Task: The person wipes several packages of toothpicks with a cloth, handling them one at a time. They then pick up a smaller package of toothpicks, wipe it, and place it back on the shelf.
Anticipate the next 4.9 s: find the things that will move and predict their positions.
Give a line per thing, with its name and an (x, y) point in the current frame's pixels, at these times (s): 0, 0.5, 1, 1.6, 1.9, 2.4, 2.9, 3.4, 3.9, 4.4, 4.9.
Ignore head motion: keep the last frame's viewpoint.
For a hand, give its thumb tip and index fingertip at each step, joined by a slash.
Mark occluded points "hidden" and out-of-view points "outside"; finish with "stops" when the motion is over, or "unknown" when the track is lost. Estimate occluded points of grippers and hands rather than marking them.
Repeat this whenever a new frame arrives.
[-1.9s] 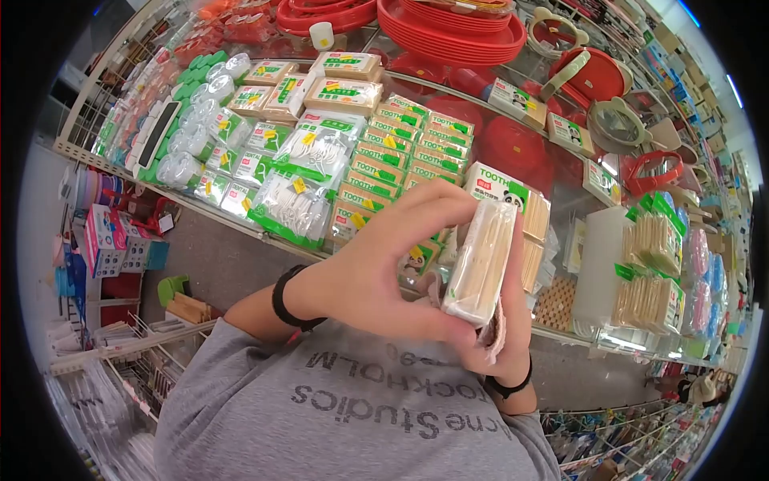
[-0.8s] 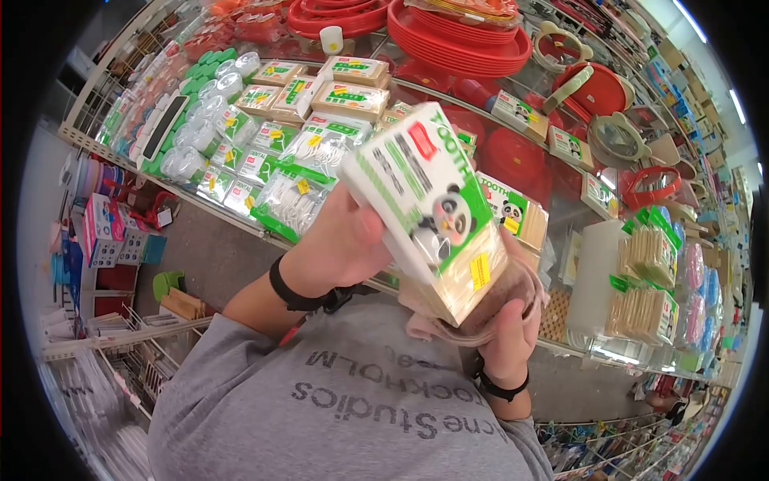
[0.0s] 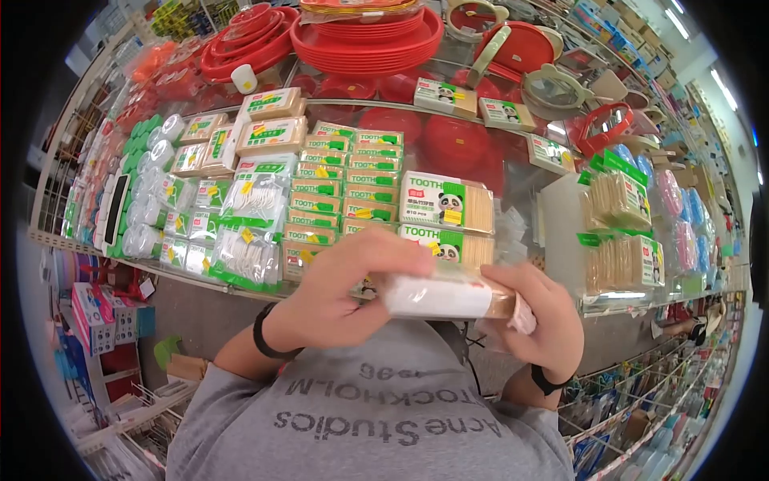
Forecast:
pink cloth: (514, 320) (520, 238) (505, 198) (509, 196) (518, 209) (516, 227) (523, 186) (470, 333) (547, 262) (426, 266) (444, 280)
panda toothpick package: (447, 297) (494, 142) (444, 164) stops
panda toothpick package: (550, 153) (550, 153) (550, 153) (550, 153) (556, 150) (507, 151) (531, 132) (423, 310) (403, 287) (313, 244) (323, 260)
left hand: (400, 299)/(423, 270) (429, 289)/(456, 221) stops
right hand: (489, 321)/(493, 270) (523, 167)/(527, 150) (473, 166)/(465, 174) (482, 161)/(484, 162) (526, 149)/(536, 138) (521, 169)/(518, 132) (527, 158)/(540, 123) (443, 331)/(420, 242) (539, 240)/(588, 200) (351, 369)/(362, 254) (364, 367)/(365, 263)

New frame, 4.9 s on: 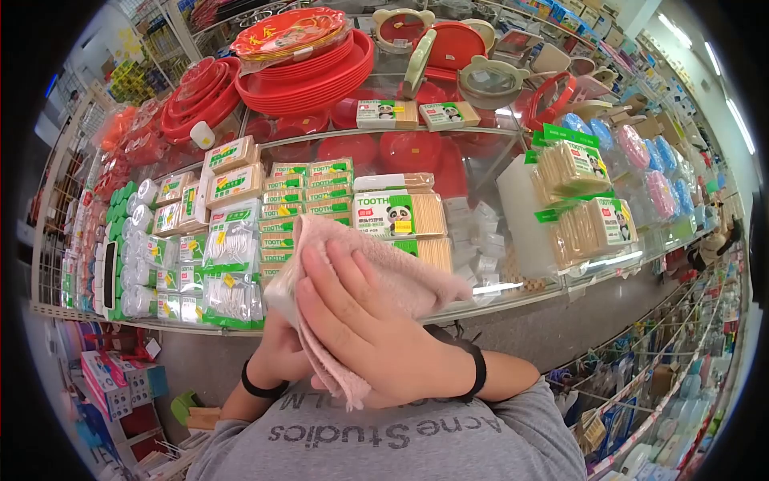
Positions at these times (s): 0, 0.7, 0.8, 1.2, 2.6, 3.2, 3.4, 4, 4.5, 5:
pink cloth: (379, 286) (361, 274) (357, 297) (375, 335) (388, 286) (299, 339) (307, 341) (313, 326) (337, 325) (497, 314)
panda toothpick package: (284, 289) (327, 274) (317, 269) (292, 291) (328, 305) (234, 269) (228, 274) (237, 300) (241, 321) (272, 297)
left hand: (343, 344)/(332, 277) (338, 318)/(331, 260) (331, 316)/(321, 256) (293, 316)/(270, 252) (322, 337)/(340, 306) (237, 314)/(249, 271) (257, 327)/(255, 283) (252, 321)/(264, 257) (273, 360)/(229, 246) (301, 312)/(276, 232)
right hand: (328, 374)/(302, 284) (349, 300)/(362, 225) (345, 309)/(359, 233) (358, 327)/(341, 276) (365, 316)/(376, 248) (313, 365)/(283, 315) (324, 361)/(295, 321) (326, 365)/(299, 355) (344, 379)/(314, 319) (520, 259)/(542, 205)

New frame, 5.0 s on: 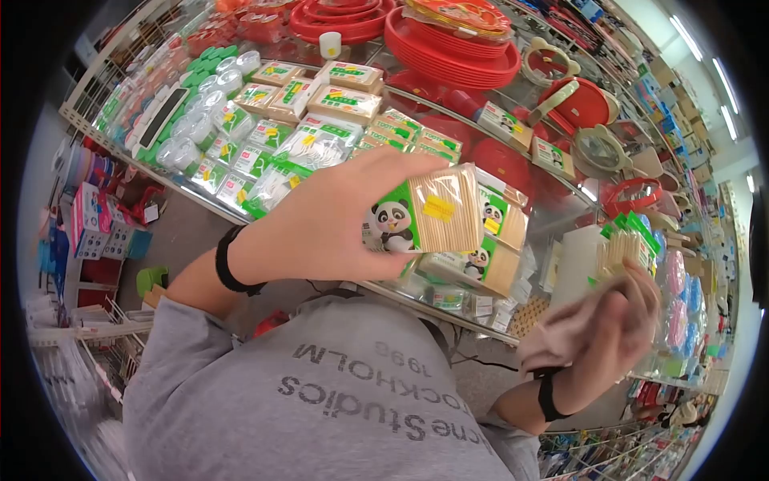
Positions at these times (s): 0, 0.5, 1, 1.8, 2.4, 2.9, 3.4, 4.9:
pink cloth: (567, 331) (533, 306) (552, 231) (532, 231) (541, 235) (537, 228) (548, 217) (520, 372)
panda toothpick package: (421, 212) (501, 233) (527, 146) (503, 175) stops
panda toothpick package: (553, 158) (553, 158) (553, 158) (553, 158) (553, 158) (543, 151) (540, 153) (510, 346)
left hand: (404, 246)/(446, 159) (451, 241)/(496, 194) (496, 143)/(500, 121) (484, 170)/(486, 163) (480, 170)/(486, 160) (488, 175)/(500, 167) (488, 172)/(501, 171) (482, 349)/(538, 310)
right hand: (612, 292)/(632, 264) (541, 283)/(549, 250) (568, 167)/(559, 165) (521, 182)/(517, 186) (542, 176)/(543, 175) (544, 166)/(551, 153) (544, 175)/(549, 141) (491, 374)/(521, 297)

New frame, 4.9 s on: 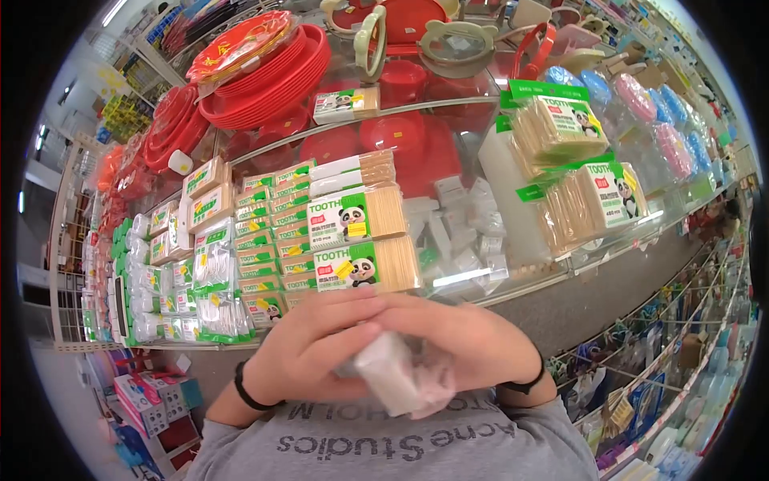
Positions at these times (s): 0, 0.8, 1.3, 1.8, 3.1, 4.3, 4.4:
pink cloth: (435, 385) (344, 326) (330, 323) (358, 298) (293, 311) (265, 332) (272, 328)
panda toothpick package: (389, 373) (319, 364) (244, 333) (252, 291) (246, 341) (255, 304) (255, 306)
left hand: (383, 376)/(384, 327) (338, 407)/(305, 309) (260, 380)/(212, 295) (218, 324)/(198, 267) (255, 354)/(232, 323) (284, 351)/(250, 282) (281, 355)/(254, 283)
right hand: (413, 393)/(372, 315) (338, 353)/(311, 307) (301, 396)/(266, 310) (314, 317)/(317, 261) (287, 343)/(241, 274) (265, 369)/(234, 289) (267, 363)/(239, 279)

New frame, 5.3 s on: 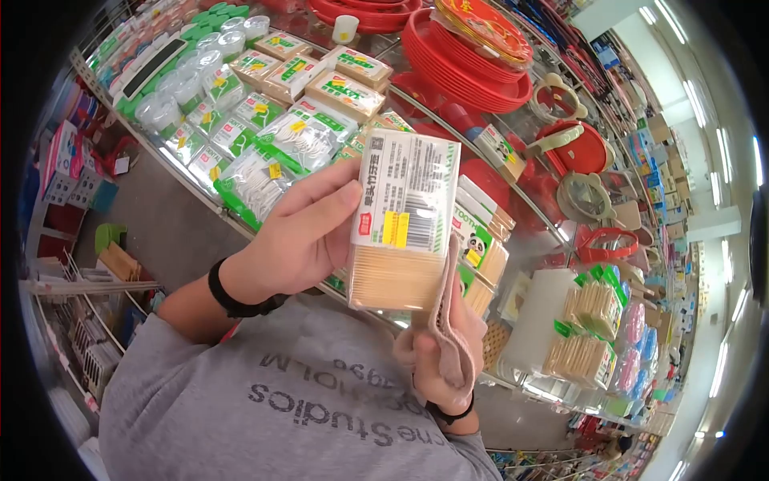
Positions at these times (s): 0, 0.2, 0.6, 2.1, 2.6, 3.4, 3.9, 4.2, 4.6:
pink cloth: (452, 331) (448, 335) (472, 346) (537, 268) (512, 270) (512, 267) (525, 253) (515, 252) (521, 257)
panda toothpick package: (404, 221) (402, 211) (408, 249) (540, 185) (500, 197) stops
left hand: (349, 185)/(398, 161) (345, 179)/(393, 153) (366, 203)/(390, 150) (525, 163)/(530, 150) (488, 186)/(481, 182) (479, 179)/(483, 175) (483, 182)/(487, 172) (483, 182)/(483, 177) (483, 180)/(483, 178)
right hand: (408, 336)/(447, 262) (414, 338)/(454, 271) (431, 336)/(452, 307) (567, 203)/(563, 198) (512, 206)/(510, 214) (506, 207)/(511, 213) (522, 202)/(528, 202) (509, 200)/(508, 207) (512, 204)/(514, 209)

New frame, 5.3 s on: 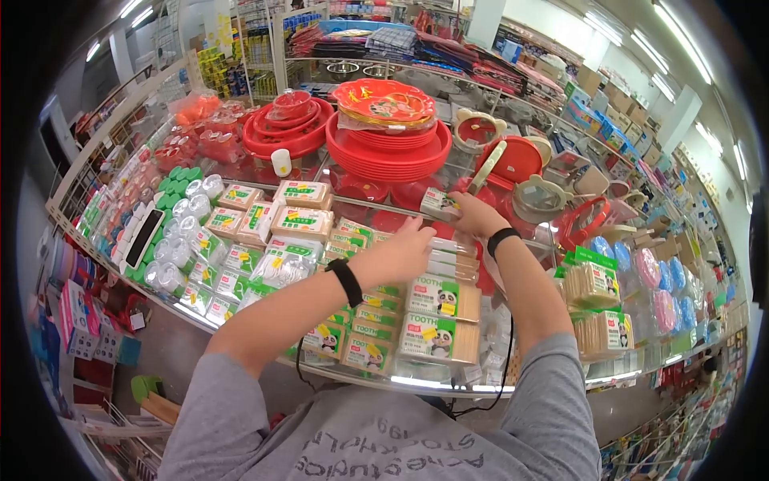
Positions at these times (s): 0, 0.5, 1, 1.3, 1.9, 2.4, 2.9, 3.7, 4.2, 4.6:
pink cloth: (487, 271) (491, 236) (455, 397) (376, 404) (326, 368) (399, 426) (428, 442) (444, 426) (439, 397) (423, 400)
panda toothpick package: (441, 206) (454, 176) (382, 355) (319, 365) (303, 351) (371, 390) (413, 424) (406, 432) (400, 383) (369, 375)
left hand: (427, 248)/(432, 230) (357, 303)/(372, 290) (352, 393)/(358, 318) (337, 406)/(346, 329) (318, 417)/(334, 345) (377, 439)/(372, 357) (422, 453)/(403, 389) (402, 464)/(428, 388) (397, 427)/(412, 344) (363, 404)/(396, 336)
right hand: (453, 222)/(451, 196) (474, 197)/(474, 168) (428, 382)/(433, 338) (365, 401)/(358, 363) (305, 393)/(312, 338) (367, 451)/(386, 400) (405, 454)/(440, 424) (422, 423)/(414, 387) (411, 399)/(421, 359) (405, 397)/(413, 360)

